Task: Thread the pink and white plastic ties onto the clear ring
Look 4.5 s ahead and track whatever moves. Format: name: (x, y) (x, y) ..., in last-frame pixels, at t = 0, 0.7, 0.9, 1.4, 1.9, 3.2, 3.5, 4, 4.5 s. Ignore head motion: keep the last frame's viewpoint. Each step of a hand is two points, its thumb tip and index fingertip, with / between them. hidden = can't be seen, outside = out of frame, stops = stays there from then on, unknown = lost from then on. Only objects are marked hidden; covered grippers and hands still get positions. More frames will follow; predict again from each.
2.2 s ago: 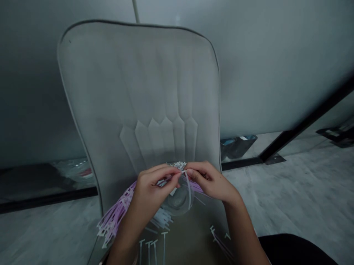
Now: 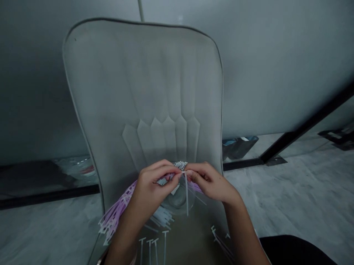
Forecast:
white plastic tie: (187, 192) (186, 193) (186, 194) (184, 193) (183, 190) (179, 183) (174, 198) (180, 204) (193, 194)
pink plastic tie: (169, 176) (167, 176) (167, 176) (169, 174) (168, 173) (164, 176) (164, 175) (164, 169) (175, 179)
left hand: (180, 173)/(183, 176) (179, 174)/(181, 178) (180, 174)/(181, 178) (179, 174)/(181, 174) (177, 171)/(179, 176) (178, 175)/(181, 178) (178, 173)/(179, 177) (178, 168)/(178, 172) (184, 180)/(183, 186)
right hand: (183, 173)/(189, 185) (181, 173)/(190, 187) (182, 173)/(190, 187) (182, 171)/(186, 185) (180, 172)/(182, 183) (181, 177)/(184, 188) (180, 180)/(184, 190) (186, 168)/(186, 174) (182, 168)/(185, 174)

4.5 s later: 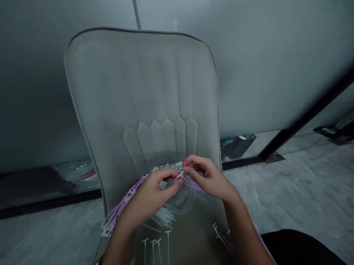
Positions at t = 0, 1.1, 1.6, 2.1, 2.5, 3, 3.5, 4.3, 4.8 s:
white plastic tie: (194, 191) (184, 193) (189, 184) (181, 176) (177, 175) (185, 185) (170, 186) (184, 179) (186, 179)
pink plastic tie: (176, 178) (173, 171) (173, 170) (172, 185) (166, 174) (162, 179) (145, 177) (161, 184) (163, 183)
left hand: (184, 179)/(184, 184) (177, 168)/(176, 182) (176, 166)/(177, 176) (172, 159)/(176, 170) (173, 165)/(172, 175) (169, 166)/(169, 173) (149, 167)/(151, 179) (165, 171)/(163, 184) (167, 171)/(165, 184)
right hand: (182, 168)/(185, 173) (192, 154)/(192, 149) (186, 162)/(190, 170) (176, 172)/(178, 174) (174, 176)/(180, 177) (171, 184)/(175, 191) (170, 195)/(181, 201) (187, 180)/(196, 192) (188, 179)/(197, 189)

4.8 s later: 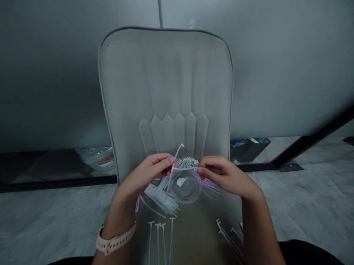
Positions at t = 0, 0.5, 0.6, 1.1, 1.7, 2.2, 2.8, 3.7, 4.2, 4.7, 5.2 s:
white plastic tie: (194, 169) (193, 173) (193, 185) (193, 191) (200, 181) (197, 174) (195, 170) (190, 176) (190, 157) (198, 169) (199, 163)
pink plastic tie: (172, 169) (172, 173) (173, 177) (176, 190) (179, 174) (176, 171) (177, 168) (177, 167) (178, 164) (185, 158) (186, 158)
left hand: (177, 159)/(174, 171) (180, 161)/(177, 171) (184, 164)/(181, 176) (191, 171)/(188, 185) (188, 172)/(188, 177) (190, 167)/(190, 172) (192, 166)/(193, 171) (192, 165)/(192, 170) (192, 162)/(191, 169) (188, 158)/(192, 167) (186, 156)/(192, 166)
right hand: (196, 168)/(203, 179) (196, 173)/(204, 185) (200, 170)/(206, 180) (190, 173)/(191, 176) (198, 162)/(202, 168) (195, 164)/(193, 168) (195, 165)/(193, 171) (196, 163)/(194, 170) (200, 149)/(192, 150) (201, 147)/(197, 151) (201, 145)/(199, 150)

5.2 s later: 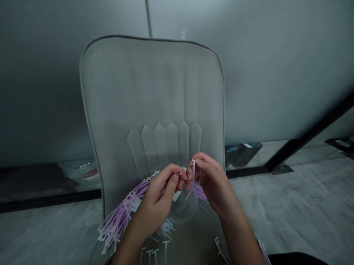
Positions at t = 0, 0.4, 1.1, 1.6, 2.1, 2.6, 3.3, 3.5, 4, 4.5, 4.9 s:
white plastic tie: (193, 180) (193, 195) (190, 192) (192, 193) (193, 193) (184, 173) (192, 210) (194, 208) (198, 205) (197, 207) (195, 208)
pink plastic tie: (180, 175) (180, 176) (180, 176) (180, 176) (180, 175) (179, 174) hidden hidden hidden hidden (168, 182)
left hand: (179, 173)/(187, 184) (178, 175)/(183, 187) (179, 177)/(183, 190) (179, 175)/(181, 191) (179, 175)/(180, 190) (179, 177)/(181, 187) (176, 180)/(175, 195) (176, 180)/(175, 195) (171, 187)/(176, 197) (175, 181)/(181, 183) (179, 182)/(180, 186)
right hand: (195, 160)/(193, 166) (189, 166)/(186, 175) (186, 169)/(186, 178) (185, 169)/(185, 177) (184, 169)/(185, 175) (183, 169)/(186, 178) (181, 171)/(181, 182) (179, 172)/(180, 181) (179, 183)/(185, 192) (179, 181)/(183, 188) (181, 182)/(186, 191)

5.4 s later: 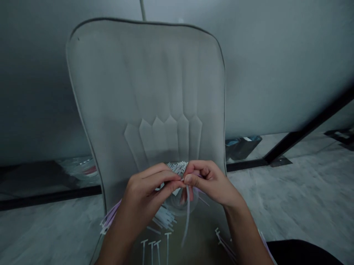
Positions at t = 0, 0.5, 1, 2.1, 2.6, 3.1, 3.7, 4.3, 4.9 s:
white plastic tie: (188, 211) (191, 208) (181, 196) (183, 185) (196, 182) (186, 161) (193, 192) stops
pink plastic tie: (171, 182) (174, 178) (169, 176) (171, 163) (174, 162) (178, 165) (178, 166) (177, 167) (179, 168)
left hand: (182, 182)/(183, 183) (186, 179)/(185, 181) (179, 174)/(183, 176) (173, 163)/(177, 164) (175, 160)/(178, 168) (181, 162)/(179, 173) (182, 162)/(181, 173) (182, 164)/(182, 175) (182, 165)/(182, 175)
right hand: (181, 177)/(187, 186) (183, 170)/(186, 183) (185, 168)/(182, 175) (185, 161)/(182, 168) (198, 150)/(194, 155) (187, 156)/(189, 165) (187, 158)/(188, 168) stops

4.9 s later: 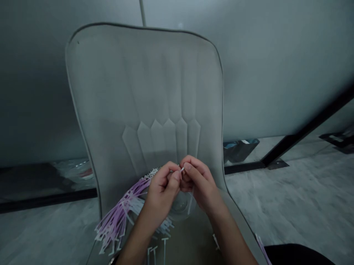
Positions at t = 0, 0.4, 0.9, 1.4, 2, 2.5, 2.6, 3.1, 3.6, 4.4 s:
white plastic tie: (191, 196) (191, 196) (187, 197) (190, 195) (192, 195) (191, 196) (191, 197) (189, 197) (185, 200) (197, 198)
left hand: (180, 169)/(180, 179) (179, 169)/(180, 179) (179, 167)/(179, 179) (177, 169)/(178, 180) (179, 169)/(181, 182) (179, 169)/(180, 181) (179, 169)/(180, 181) (176, 169)/(177, 180) (177, 175)/(181, 182) (172, 179)/(178, 177)
right hand: (184, 164)/(184, 174) (184, 164)/(182, 173) (180, 166)/(180, 175) (183, 165)/(182, 174) (184, 166)/(183, 175) (183, 166)/(181, 176) (182, 166)/(181, 175) (180, 167)/(180, 177) (181, 167)/(180, 180) (177, 170)/(178, 180)

